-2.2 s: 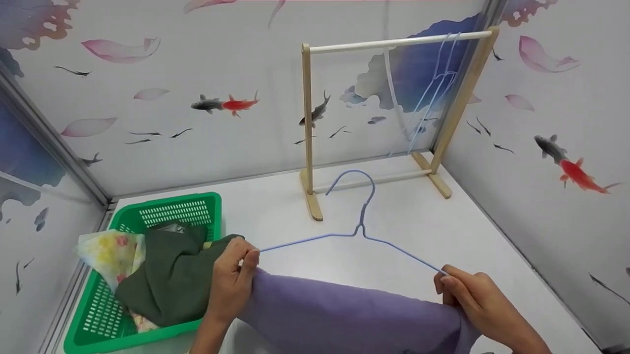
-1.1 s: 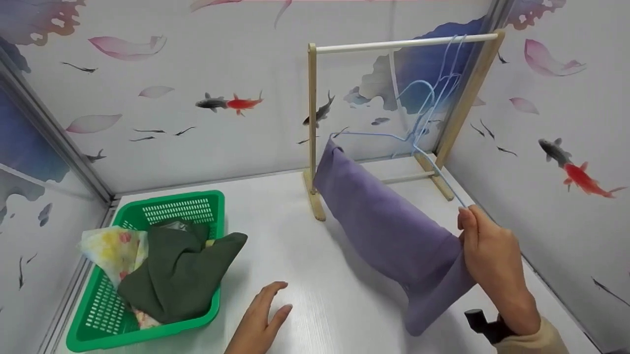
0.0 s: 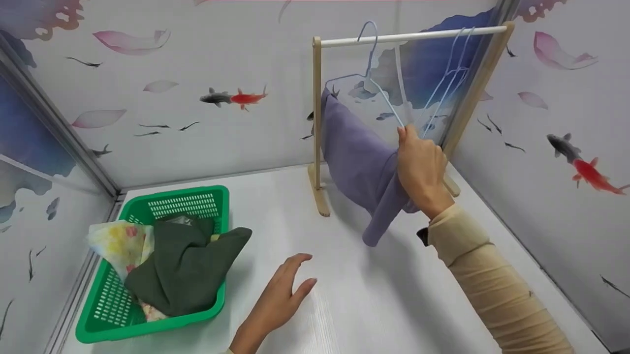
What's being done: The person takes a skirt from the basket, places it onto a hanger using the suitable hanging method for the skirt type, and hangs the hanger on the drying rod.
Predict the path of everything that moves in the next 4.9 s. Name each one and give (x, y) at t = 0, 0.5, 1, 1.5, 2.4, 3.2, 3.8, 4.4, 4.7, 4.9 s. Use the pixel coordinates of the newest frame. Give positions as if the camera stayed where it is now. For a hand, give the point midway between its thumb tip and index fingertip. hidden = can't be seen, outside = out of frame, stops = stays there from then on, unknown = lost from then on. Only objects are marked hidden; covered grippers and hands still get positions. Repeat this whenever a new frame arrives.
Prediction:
purple skirt: (362, 165) (352, 169) stops
light blue wire hanger: (368, 81) (355, 86) stops
dark green skirt: (183, 266) (183, 266) (183, 266) (183, 266) (183, 266) (183, 266) (183, 266) (183, 266) (183, 266) (196, 269)
left hand: (320, 268) (318, 271) (315, 274) (314, 276) (320, 283) (313, 296) (291, 282) (230, 240) (215, 248) (219, 256)
right hand: (408, 139) (387, 140) (374, 149) (378, 154) (412, 223) (384, 281) (374, 298) (376, 298) stops

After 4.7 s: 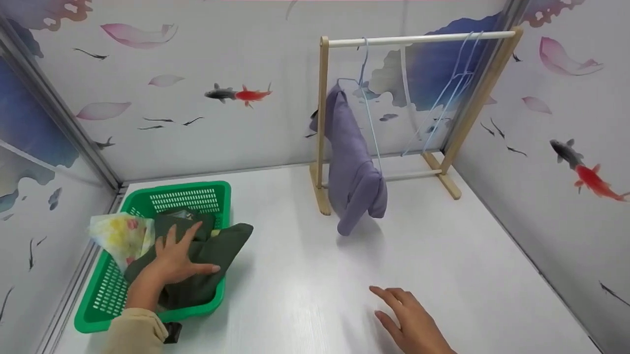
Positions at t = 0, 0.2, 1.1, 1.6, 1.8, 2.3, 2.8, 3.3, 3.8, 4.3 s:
dark green skirt: (202, 256) (201, 259) (197, 254) (203, 245) (215, 239) hidden (309, 272) (303, 278) (331, 272) (346, 288)
left hand: (216, 242) (219, 251) (202, 253) (181, 215) (176, 211) (224, 212) (256, 244) (279, 253) (279, 249) (297, 284)
right hand: (376, 300) (377, 301) (379, 304) (382, 306) (384, 305) (375, 292) (357, 277) (349, 292) (394, 249) (416, 238)

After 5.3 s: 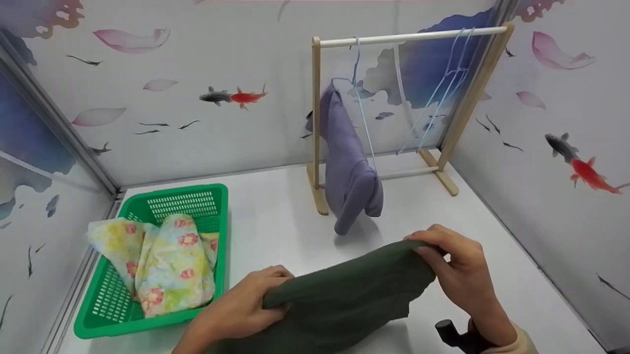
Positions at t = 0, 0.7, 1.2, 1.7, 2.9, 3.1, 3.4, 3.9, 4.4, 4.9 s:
dark green skirt: (345, 300) (339, 301) (339, 311) (322, 288) (316, 281) stops
left hand: (298, 304) (262, 301) (221, 286) (267, 246) (280, 306) (277, 321) (280, 323) (292, 320) (301, 322) (302, 322)
right hand: (414, 244) (443, 253) (476, 278) (395, 241) (393, 275) (400, 291) (402, 310) (391, 293) (383, 299) (384, 284)

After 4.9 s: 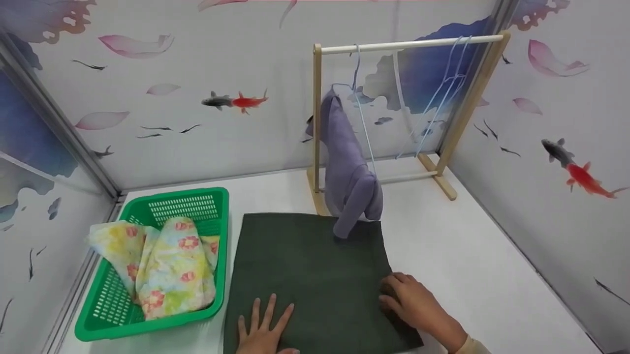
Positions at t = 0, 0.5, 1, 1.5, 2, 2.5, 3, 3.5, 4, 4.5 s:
light blue wire hanger: (443, 84) (443, 84) (443, 84) (442, 85) (440, 87) (443, 85) (440, 88) (443, 124) (418, 192) (413, 220)
right hand: (384, 287) (395, 210) (398, 162) (415, 148) (414, 144) (422, 144) (416, 159) (429, 199) (427, 255) (426, 293)

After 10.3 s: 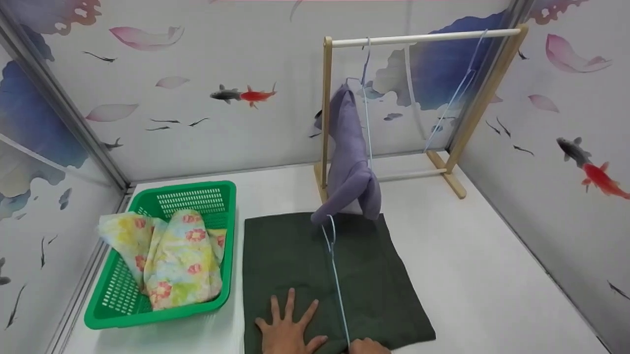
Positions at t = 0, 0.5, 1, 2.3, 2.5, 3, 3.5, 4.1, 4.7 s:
dark green skirt: (328, 281) (328, 281) (328, 281) (340, 280) (332, 284) (334, 303) (326, 306) (335, 288) (333, 290)
light blue wire hanger: hidden hidden hidden (344, 198) (344, 200) (333, 218) (326, 210) (326, 202) (332, 208)

